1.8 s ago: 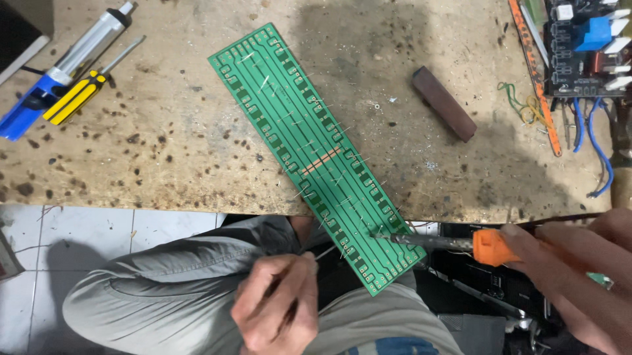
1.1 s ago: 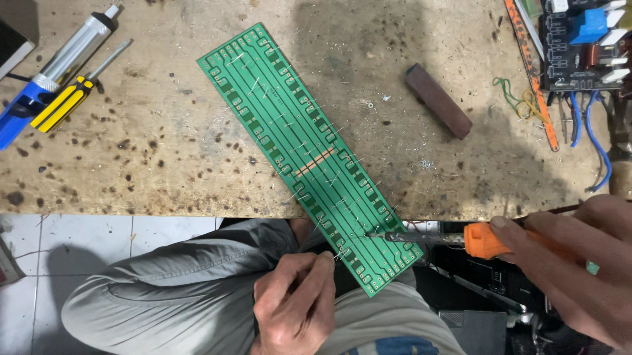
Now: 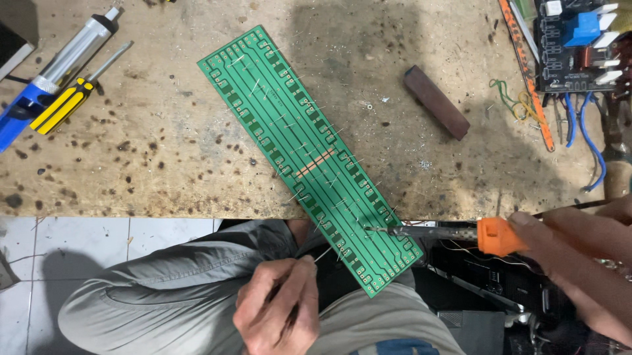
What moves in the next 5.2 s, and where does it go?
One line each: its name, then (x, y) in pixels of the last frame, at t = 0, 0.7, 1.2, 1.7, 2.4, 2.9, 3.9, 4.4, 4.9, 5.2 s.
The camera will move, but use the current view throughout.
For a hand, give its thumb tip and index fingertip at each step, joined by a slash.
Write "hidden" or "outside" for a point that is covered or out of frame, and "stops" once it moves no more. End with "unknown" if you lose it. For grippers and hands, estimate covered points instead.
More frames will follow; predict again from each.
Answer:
soldering iron with orange handle: (493, 236) (442, 220) (437, 220) (437, 221) (446, 221) (435, 217) (430, 214) (429, 215) (450, 211) (453, 213)
thin silver solder wire: (321, 255) (304, 248) (302, 245) (306, 244) (298, 243) (302, 235) (305, 227) (306, 226) (298, 227) (306, 224)
left hand: (315, 268)/(312, 283) (297, 261)/(293, 278) (294, 257)/(291, 270) (300, 263)/(298, 274) (291, 254)/(289, 277) (294, 243)/(294, 257) (298, 236)/(296, 254) (298, 233)/(299, 236) (280, 238)/(287, 225) (298, 229)/(296, 226)
right hand: (544, 262)/(518, 215) (469, 233)/(459, 206) (464, 232)/(454, 203) (461, 232)/(454, 202) (465, 231)/(464, 201) (456, 230)/(453, 200) (452, 224)/(448, 196) (453, 224)/(449, 197) (470, 224)/(470, 191) (471, 227)/(473, 194)

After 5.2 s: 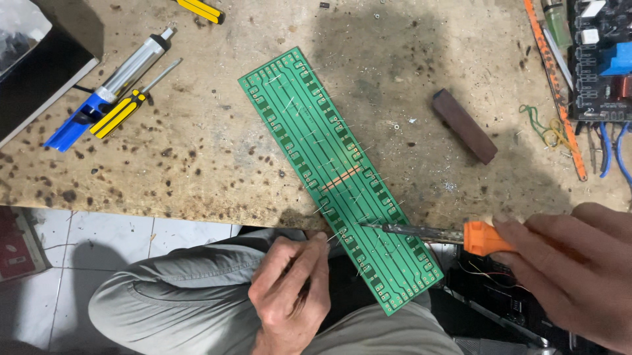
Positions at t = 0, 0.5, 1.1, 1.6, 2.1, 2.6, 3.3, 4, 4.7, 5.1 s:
soldering iron with orange handle: (478, 238) (468, 240) (462, 262) (461, 265) (461, 259) (498, 246) (466, 248) (464, 248) (488, 237) (479, 236)
thin silver solder wire: (332, 238) (338, 237) (343, 234) (346, 233) (330, 240) (307, 242) (326, 246) (322, 244) (337, 240) (351, 230)
left hand: (324, 242)/(323, 239) (331, 238)/(332, 236) (336, 235)/(337, 234) (339, 236)/(340, 232) (314, 242)/(321, 237) (287, 254)/(291, 241) (322, 242)/(314, 229) (313, 245)/(304, 231) (330, 241)/(321, 226) (339, 232)/(334, 219)
right hand: (497, 253)/(500, 220) (485, 251)/(493, 229) (488, 277)/(486, 247) (491, 285)/(487, 251) (479, 271)/(488, 233) (526, 268)/(533, 233) (485, 263)/(491, 233) (484, 264)/(489, 233) (510, 255)/(513, 225) (501, 252)/(501, 223)

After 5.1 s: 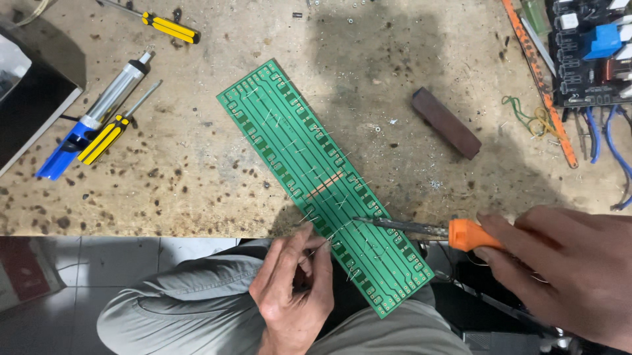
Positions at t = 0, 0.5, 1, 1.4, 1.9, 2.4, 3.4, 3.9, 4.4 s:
soldering iron with orange handle: (463, 234) (464, 232) (464, 233) (477, 232) (464, 233) stops
thin silver solder wire: (332, 237) (335, 235) (335, 234) (330, 239) (333, 241) (335, 236) (340, 241) (346, 236) (354, 233)
left hand: (321, 240)/(313, 228) (325, 239)/(317, 226) (325, 237)/(317, 223) (320, 241)/(311, 227) (323, 240)/(315, 231) (326, 237)/(321, 225) (327, 238)/(323, 230) (340, 235)/(334, 235) (344, 235)/(341, 236)
right hand: (486, 248)/(483, 219) (487, 251)/(483, 217) (487, 250)/(485, 218) (498, 246)/(499, 217) (487, 249)/(485, 217) (484, 245)/(483, 215) (487, 251)/(485, 216) stops

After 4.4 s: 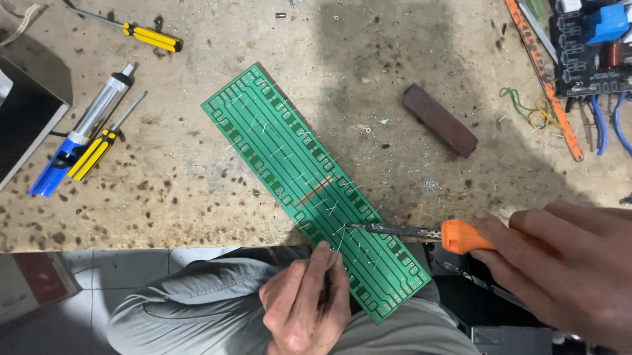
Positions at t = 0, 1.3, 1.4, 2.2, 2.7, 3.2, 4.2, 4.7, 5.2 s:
soldering iron with orange handle: (455, 237) (474, 236) (472, 235) (472, 234) (471, 236) (477, 233) (483, 232) (481, 237) (481, 238)
thin silver solder wire: (341, 244) (354, 243) (353, 243) (355, 239) (357, 238) (341, 255) (365, 226) stops
left hand: (331, 246)/(326, 247) (344, 243)/(339, 238) (344, 242)/(339, 236) (347, 240)/(340, 238) (351, 240)/(343, 240) (322, 257)/(321, 237) (358, 234)/(343, 218) stops
right hand: (478, 255)/(481, 220) (500, 251)/(499, 214) (498, 251)/(499, 213) (498, 252)/(498, 213) (496, 249)/(497, 215) (502, 249)/(504, 214) (506, 248)/(507, 211) (504, 250)/(511, 220) (504, 252)/(512, 221)

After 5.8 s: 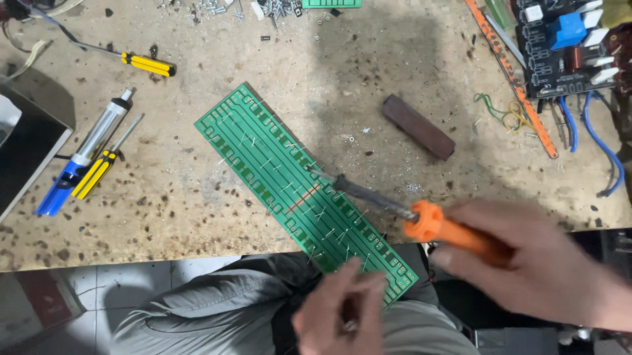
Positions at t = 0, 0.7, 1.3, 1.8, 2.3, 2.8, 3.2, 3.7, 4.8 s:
soldering iron with orange handle: (425, 221) (429, 219) (461, 231) (455, 235) (452, 234) (451, 235) (450, 236) (449, 237) (443, 252)
thin silver solder wire: (381, 279) (395, 271) (321, 245) (319, 246) (318, 245) (321, 242) (323, 241) (316, 246) (306, 268)
left hand: (380, 274)/(363, 263) (370, 280)/(368, 290) (312, 255)/(314, 251) (310, 258)/(312, 254) (311, 257)/(312, 253) (313, 255)/(315, 252) (314, 254)/(317, 249) (307, 257)/(310, 255) (298, 277)/(301, 274)
right hand: (434, 258)/(445, 243) (424, 255)/(420, 232) (488, 254)/(483, 217) (481, 253)/(473, 217) (477, 255)/(471, 217) (474, 255)/(470, 221) (471, 256)/(471, 226) (476, 264)/(468, 228) (467, 265)/(461, 236)

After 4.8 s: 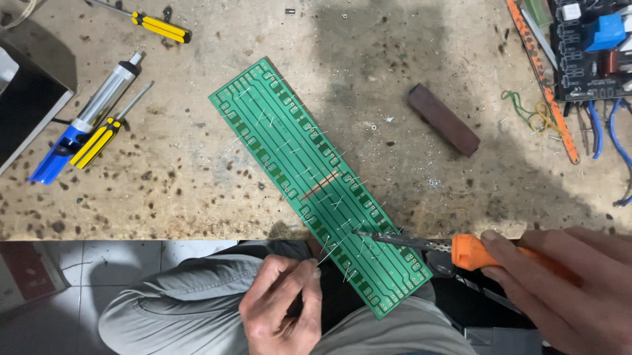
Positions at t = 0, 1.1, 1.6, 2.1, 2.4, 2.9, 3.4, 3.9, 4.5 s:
soldering iron with orange handle: (467, 251) (440, 234) (443, 238) (435, 246) (448, 243) (442, 237) (436, 238) (436, 241) (497, 227)
thin silver solder wire: (324, 258) (319, 261) (324, 257) (329, 252) (324, 255) (331, 251) (333, 247) stops
left hand: (314, 268)/(318, 264) (311, 268)/(314, 270) (316, 265)/(321, 266) (319, 261)/(326, 264) (316, 263)/(319, 261) (321, 259)/(326, 262) (324, 259)/(329, 256) (330, 261)/(335, 254) (325, 264)/(334, 255)
right hand: (491, 266)/(488, 236) (501, 231)/(454, 202) (505, 260)/(457, 200) (478, 254)/(456, 217) (510, 271)/(476, 210) (500, 253)/(463, 206) (489, 250)/(460, 205) (483, 242)/(459, 211) (543, 261)/(531, 211)

